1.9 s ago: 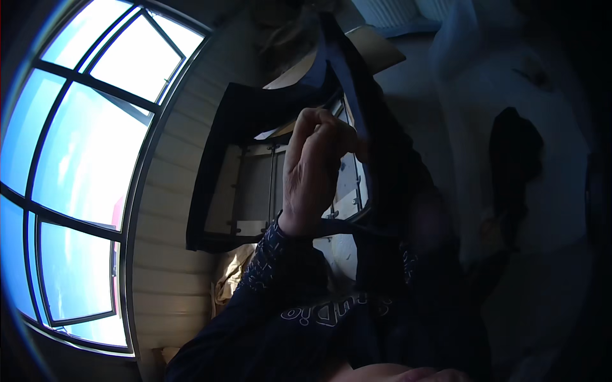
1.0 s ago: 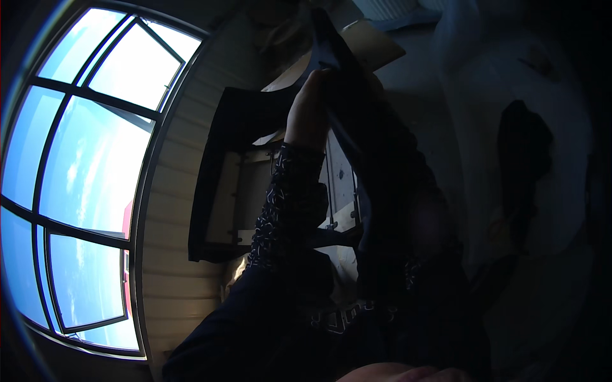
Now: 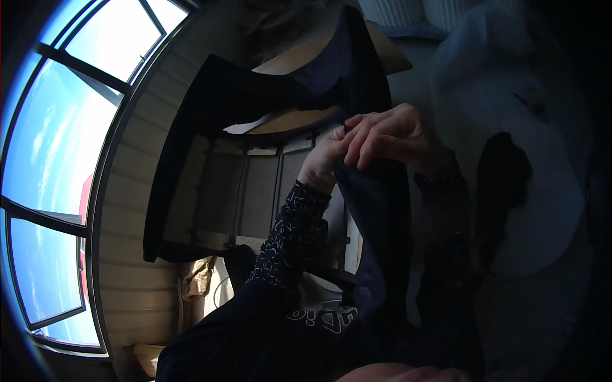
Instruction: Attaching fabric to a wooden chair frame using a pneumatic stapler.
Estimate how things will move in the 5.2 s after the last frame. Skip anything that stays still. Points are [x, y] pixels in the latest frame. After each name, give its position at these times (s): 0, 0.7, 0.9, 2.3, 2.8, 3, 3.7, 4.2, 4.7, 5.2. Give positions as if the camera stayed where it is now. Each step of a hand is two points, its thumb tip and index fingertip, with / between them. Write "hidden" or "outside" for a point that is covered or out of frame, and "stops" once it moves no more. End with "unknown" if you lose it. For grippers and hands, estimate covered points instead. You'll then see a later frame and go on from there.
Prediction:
wooden chair frame with black fabric cover: [359, 177] [368, 159] [367, 155] [370, 157] [361, 193] [350, 237] [344, 252] [350, 242] [341, 250] [329, 264]
left hand: [360, 130]/[366, 123] [373, 129]/[379, 128] [372, 131]/[379, 127] [358, 131]/[364, 128] [344, 148]/[360, 151] [353, 196]/[359, 180] [353, 268]/[354, 250] [359, 298]/[352, 269] [374, 299]/[354, 241] [316, 267]/[347, 249]
right hand: [386, 115]/[370, 132] [384, 79]/[367, 82] [390, 69]/[374, 70] [373, 86]/[369, 50] [416, 172]/[395, 135] [368, 331]/[402, 226] [383, 311]/[393, 305] [379, 284]/[376, 288] [404, 338]/[379, 313] [307, 341]/[293, 334]

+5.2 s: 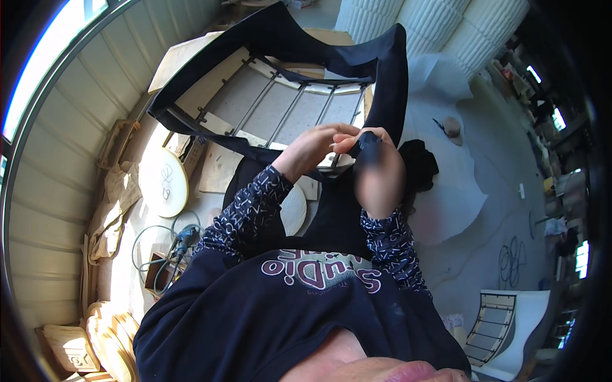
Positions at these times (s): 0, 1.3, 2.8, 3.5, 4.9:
wooden chair frame with black fabric cover: [381, 103] [371, 112] [363, 110] [392, 83] [366, 164]
left hand: [348, 128]/[359, 133] [362, 101]/[357, 103] [351, 102]/[350, 108] [352, 107]/[352, 113] [354, 154]/[351, 152]
right hand: [370, 139]/[357, 137] [406, 91]/[383, 81] [409, 79]/[391, 82] [367, 94]/[371, 80] [370, 156]/[374, 144]

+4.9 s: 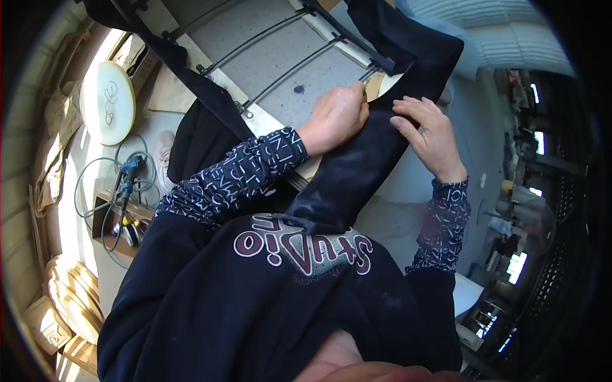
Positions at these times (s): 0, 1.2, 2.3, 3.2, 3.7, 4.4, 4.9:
wooden chair frame with black fabric cover: [378, 124] [367, 144] [384, 122] [374, 134] [385, 144] [377, 144] [370, 145]
blue pneumatic stapler: [129, 175] [129, 175] [129, 175] [129, 175] [129, 175] [129, 166] [72, 163]
left hand: [365, 102]/[360, 97] [388, 87]/[384, 83] [402, 88]/[385, 82] [388, 91]/[384, 89] [284, 33]/[277, 40] [127, 169]/[124, 159] [70, 164]/[77, 157]
right hand: [394, 123]/[401, 107] [370, 129]/[376, 115] [419, 94]/[416, 88] [383, 108]/[392, 95] [384, 113]/[393, 100] [380, 112]/[393, 93] [378, 111]/[396, 89]

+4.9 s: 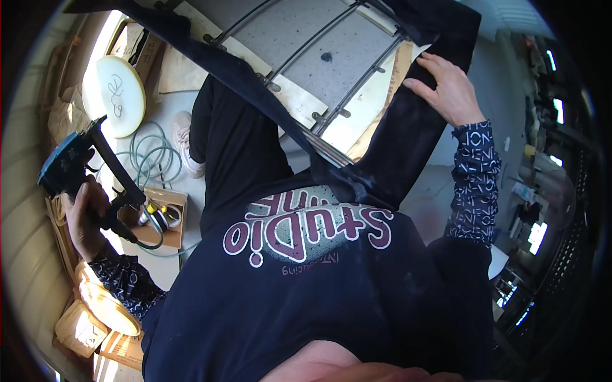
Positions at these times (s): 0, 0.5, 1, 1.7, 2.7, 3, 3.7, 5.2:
wooden chair frame with black fabric cover: [402, 115] [396, 111] [398, 111] [396, 112] [393, 139] [393, 139] [393, 115] [397, 94]
blue pneumatic stapler: [88, 177] [385, 20] [390, 24] [392, 21] [202, 46] [247, 61] [391, 53] [323, 11]
left hand: [86, 180]/[92, 170] [392, 33]/[387, 29] [394, 32]/[392, 27] [385, 28]/[384, 24] [216, 47]/[228, 21] [290, 51]/[270, 57] [408, 61]/[395, 58] [323, 19]/[340, 6]
right hand: [409, 81]/[424, 58] [404, 87]/[420, 64] [402, 84]/[420, 58] [401, 85]/[418, 55] [379, 86]/[375, 58] [369, 97]/[368, 68] [413, 98]/[419, 77] [450, 96]/[442, 83]

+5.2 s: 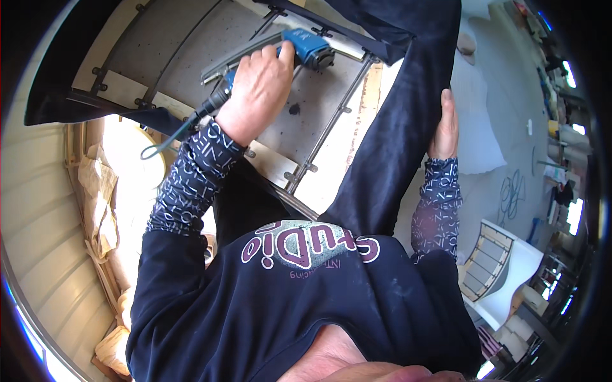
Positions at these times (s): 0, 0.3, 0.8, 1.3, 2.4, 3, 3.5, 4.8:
wooden chair frame with black fabric cover: [397, 110] [388, 104] [396, 85] [400, 91] [398, 111] [398, 104] [375, 125] [401, 106]
blue pneumatic stapler: [273, 59] [265, 81] stops
left hand: [280, 66]/[289, 45] [379, 68]/[368, 60] [414, 51]/[405, 52] [391, 72]/[382, 68] [389, 81]/[381, 77] [392, 60]/[384, 57] [389, 60]/[383, 58] [393, 64]/[389, 60]
right hand: [449, 93]/[441, 79] [452, 81]/[432, 65] [462, 71]/[426, 45] [459, 58]/[440, 47] [423, 64]/[427, 58] [440, 65]/[429, 61] [387, 110]/[401, 88] [413, 65]/[443, 57]

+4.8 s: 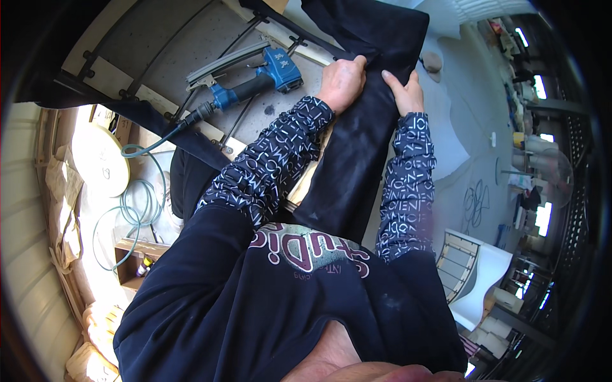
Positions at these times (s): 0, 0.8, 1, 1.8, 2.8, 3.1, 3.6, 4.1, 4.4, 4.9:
wooden chair frame with black fabric cover: [368, 110] [365, 117] [359, 118] [362, 126] [353, 125] [362, 127] [356, 122] [356, 132] [355, 131] [345, 136]
blue pneumatic stapler: [245, 80] [245, 80] [245, 80] [245, 80] [245, 80] [245, 80] [245, 80] [245, 80] [244, 80] [288, 47]
left hand: [363, 71]/[359, 67] [361, 71]/[356, 67] [362, 72]/[355, 68] [365, 76]/[359, 73] [349, 96]/[343, 95] [354, 95]/[349, 92] [347, 94]/[340, 94] [348, 92]/[341, 89] [266, 76]/[265, 60] [272, 69]/[254, 46]
right hand: [382, 71]/[410, 66] [405, 91]/[393, 84] [418, 111]/[401, 116] [395, 122]/[398, 134] [404, 85]/[411, 71] [419, 71]/[397, 72] [409, 88]/[408, 88] [358, 104]/[366, 82] [355, 104]/[367, 77] [352, 104]/[366, 75]

